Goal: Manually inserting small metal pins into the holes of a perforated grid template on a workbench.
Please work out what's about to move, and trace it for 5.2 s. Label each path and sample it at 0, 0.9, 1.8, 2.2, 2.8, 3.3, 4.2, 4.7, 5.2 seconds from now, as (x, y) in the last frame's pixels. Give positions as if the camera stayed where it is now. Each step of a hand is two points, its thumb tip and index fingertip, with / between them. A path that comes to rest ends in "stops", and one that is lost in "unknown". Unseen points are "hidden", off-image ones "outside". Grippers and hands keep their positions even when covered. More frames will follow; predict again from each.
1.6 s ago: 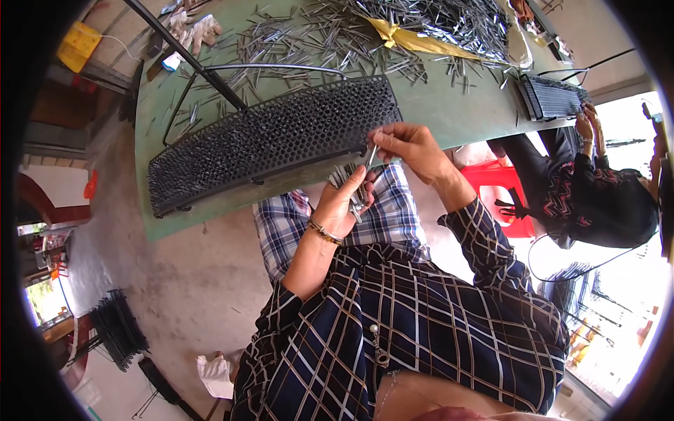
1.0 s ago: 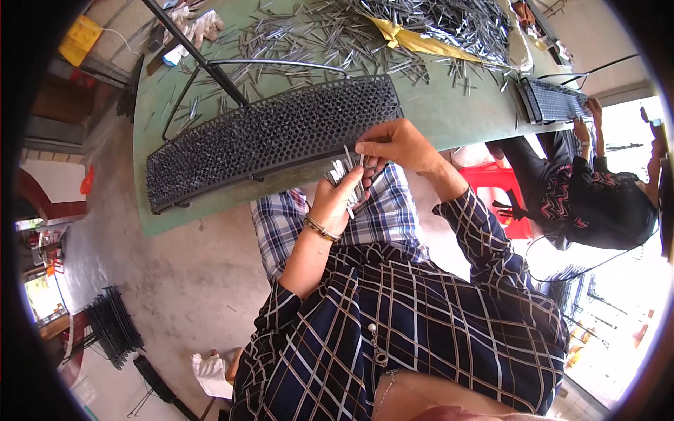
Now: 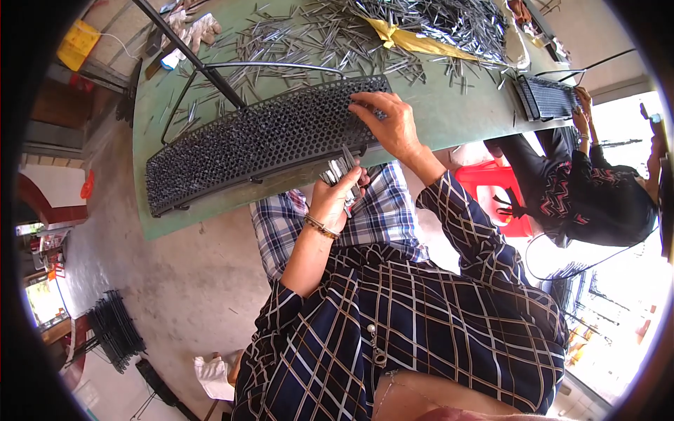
right hand: (356, 112)/(356, 99) (379, 186)/(359, 172) (375, 111)/(372, 100) (363, 115)/(362, 107) (361, 120)/(360, 112) (359, 152)/(364, 151) (372, 111)/(372, 99) (371, 116)/(370, 103) (373, 118)/(372, 104)

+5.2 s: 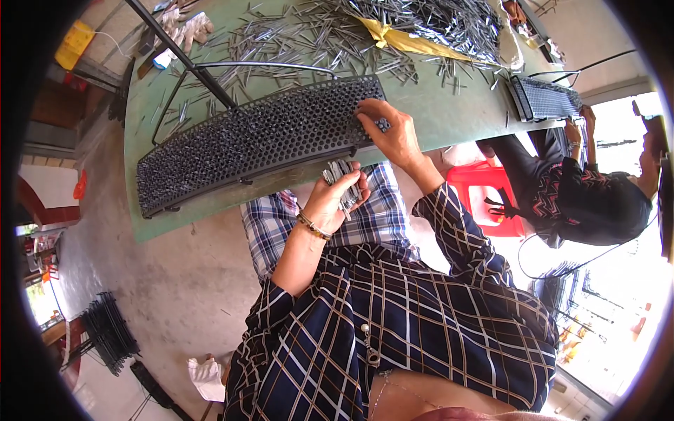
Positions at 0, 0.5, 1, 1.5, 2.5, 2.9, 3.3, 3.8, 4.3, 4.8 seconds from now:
bundle of metal pins: (342, 182) (344, 183) (329, 169) (344, 173) (344, 176) (348, 176) (348, 177) (352, 180) (356, 180) (368, 177)
thin metal pin: hidden hidden hidden (376, 143) (357, 123) stops
thin metal pin: hidden hidden hidden hidden (371, 146) (392, 108) hidden hidden hidden hidden
left hand: (355, 172)/(358, 167) (356, 172)/(360, 169) (335, 150)/(339, 142) (354, 157)/(361, 150) (356, 163)/(361, 160) (361, 166)/(364, 163) (363, 167)/(367, 166) (365, 172)/(370, 168) (371, 171)/(375, 170) (379, 167)/(384, 168)
right hand: (364, 118)/(363, 104) (364, 120)/(359, 109) (365, 188)/(358, 169) (392, 140)/(390, 133) (379, 129)/(377, 128) (398, 100)/(397, 97) (390, 99)/(387, 93) (388, 105)/(385, 96) (376, 115)/(372, 107) (470, 44)/(493, 26)

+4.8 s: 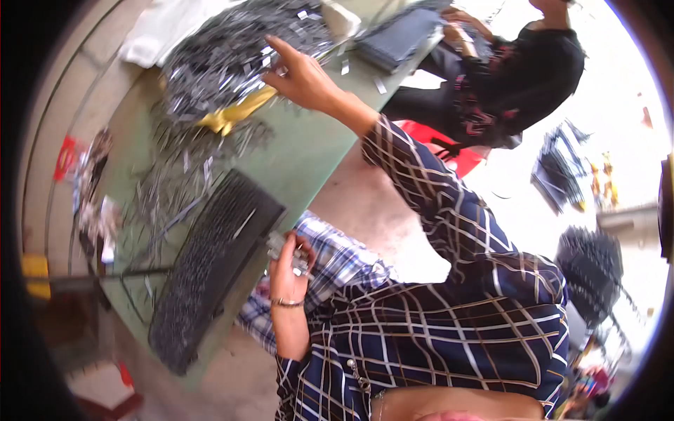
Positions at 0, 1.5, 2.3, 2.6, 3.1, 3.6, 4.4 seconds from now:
bundle of metal pins: (286, 253) (315, 229) (321, 241) (323, 244) (281, 274) (268, 282) (270, 258)
thin metal pin: (244, 223) (244, 223) (244, 223) (244, 223) (239, 230) (242, 241) hidden
left hand: (288, 239)/(293, 235) (312, 206)/(320, 200) (311, 213)/(317, 210) (323, 218)/(330, 214) (279, 258)/(283, 253) (265, 266)/(270, 261) (270, 245)/(275, 236)
right hand: (264, 83)/(269, 43) (594, 180)/(592, 171) (494, 30)/(477, 15) unknown

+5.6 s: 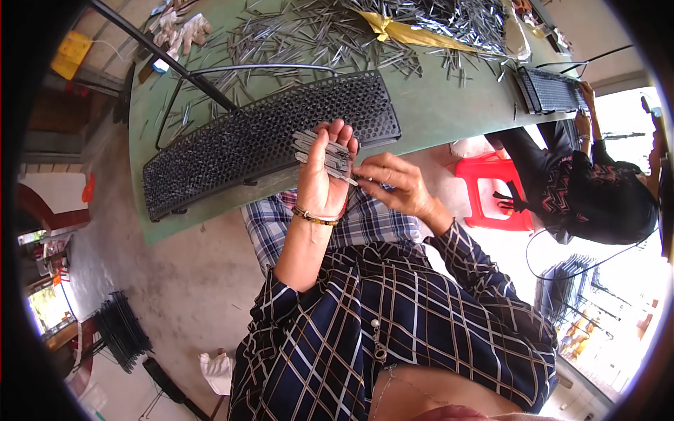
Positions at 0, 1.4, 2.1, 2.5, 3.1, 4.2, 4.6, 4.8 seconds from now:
bundle of metal pins: (324, 156) (346, 167) (355, 171) (365, 176) (359, 175) (350, 178) (334, 186) (320, 190)
thin metal pin: (343, 177) (386, 104) hidden hidden hidden hidden hidden hidden
thin metal pin: hidden hidden hidden (381, 141) (383, 98) hidden hidden hidden
left hand: (322, 133)/(326, 126) (356, 149)/(363, 150) (369, 166)/(374, 159) (380, 172)/(385, 164) (375, 169)/(382, 169) (364, 168)/(374, 168) (349, 173)/(359, 170) (332, 176)/(344, 172)
right hand: (366, 182)/(358, 168) (402, 99)/(397, 91) (378, 115)/(375, 104) (382, 125)/(377, 127) (388, 106)/(388, 94) (389, 117)/(387, 107) (348, 159)/(348, 166) (338, 158)/(336, 160)

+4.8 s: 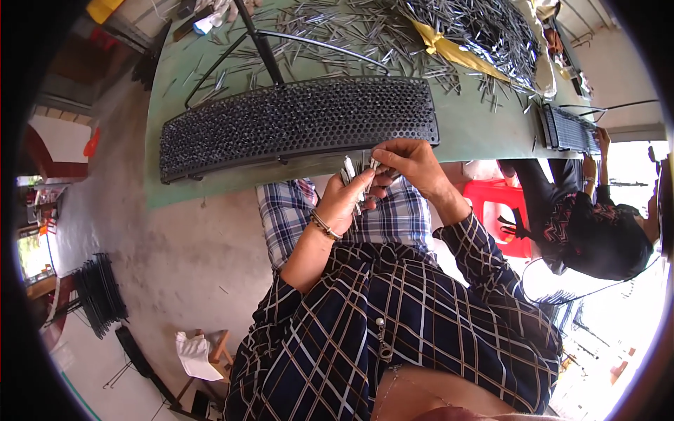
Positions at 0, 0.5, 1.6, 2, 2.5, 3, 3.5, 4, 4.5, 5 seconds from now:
bundle of metal pins: (355, 181) (328, 187) (329, 187) (318, 184) (305, 184) stops
thin metal pin: (373, 165) (324, 109) hidden hidden hidden hidden hidden hidden hidden hidden
thin metal pin: hidden hidden hidden hidden hidden hidden (328, 166) (316, 109) hidden hidden
left hand: (372, 168)/(381, 167) (337, 166)/(349, 168) (340, 169)/(352, 170) (327, 167)/(337, 166) (307, 163)/(319, 160) (314, 169)/(325, 169) (318, 165)/(328, 167) stops
right hand: (379, 153)/(375, 155) (332, 114)/(330, 106) (322, 123)/(319, 114) (328, 117)/(324, 108) (317, 153)/(317, 145) (312, 132)/(308, 119) (323, 151)/(326, 147) (322, 117)/(322, 104) (318, 125)/(316, 114) (310, 130)/(313, 124)

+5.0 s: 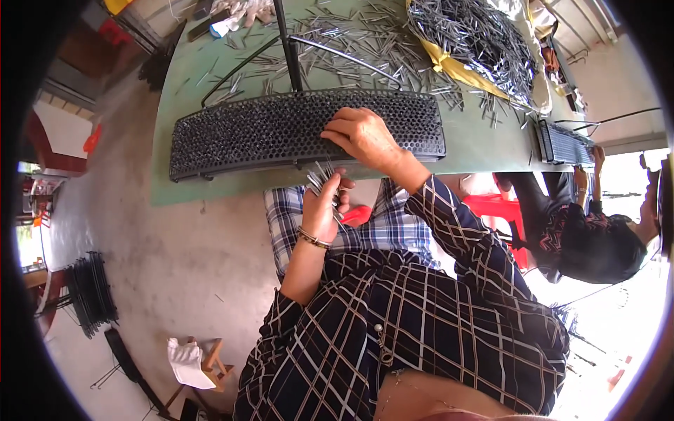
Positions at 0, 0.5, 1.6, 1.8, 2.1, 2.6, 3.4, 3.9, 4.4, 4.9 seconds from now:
bundle of metal pins: (324, 189) (328, 192) (343, 186) (345, 190) (342, 189) (343, 186) (339, 188) (338, 184) (344, 185) (346, 186)
left hand: (337, 175)/(343, 172) (337, 172)/(343, 180) (356, 177)/(363, 172) (356, 180)/(364, 174) (354, 177)/(362, 171) (358, 173)/(367, 168) (350, 172)/(354, 168) (351, 173)/(353, 165) (356, 175)/(363, 168) (359, 178)/(361, 168)
right hand: (330, 136)/(332, 130) (333, 133)/(337, 114) (362, 128)/(362, 116) (346, 124)/(347, 113) (341, 135)/(341, 126) (354, 161)/(355, 158) (348, 122)/(350, 112) (352, 135)/(352, 124) (360, 118)/(361, 111) (349, 132)/(351, 126)

